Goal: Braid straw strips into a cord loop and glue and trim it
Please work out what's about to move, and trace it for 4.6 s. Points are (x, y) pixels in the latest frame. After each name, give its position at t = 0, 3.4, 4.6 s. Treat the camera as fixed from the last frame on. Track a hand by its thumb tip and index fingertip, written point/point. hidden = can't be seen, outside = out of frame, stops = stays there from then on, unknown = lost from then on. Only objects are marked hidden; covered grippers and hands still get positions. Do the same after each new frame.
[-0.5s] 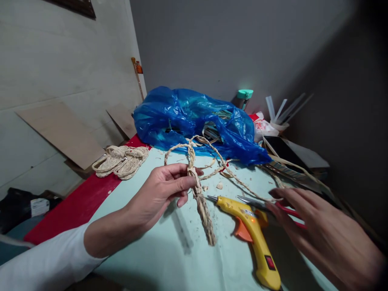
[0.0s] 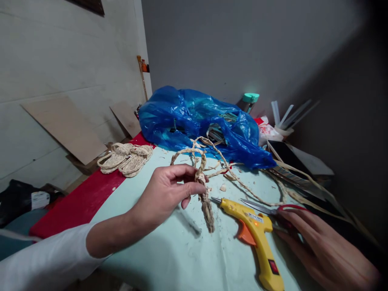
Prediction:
braided straw piece with cord loops: (202, 188) (210, 201) (212, 211)
red-handled scissors: (276, 213) (239, 223) (237, 227)
left hand: (208, 186)/(202, 190) (216, 210)/(208, 187) (221, 219)/(209, 174)
right hand: (280, 232)/(273, 214) (230, 239)/(232, 216) (223, 240)/(239, 234)

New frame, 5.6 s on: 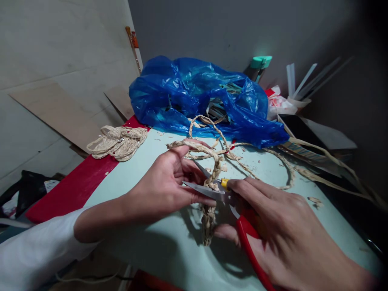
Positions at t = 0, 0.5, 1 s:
right hand: (218, 222)/(242, 218) (226, 224)/(240, 219) (231, 222)/(245, 222)

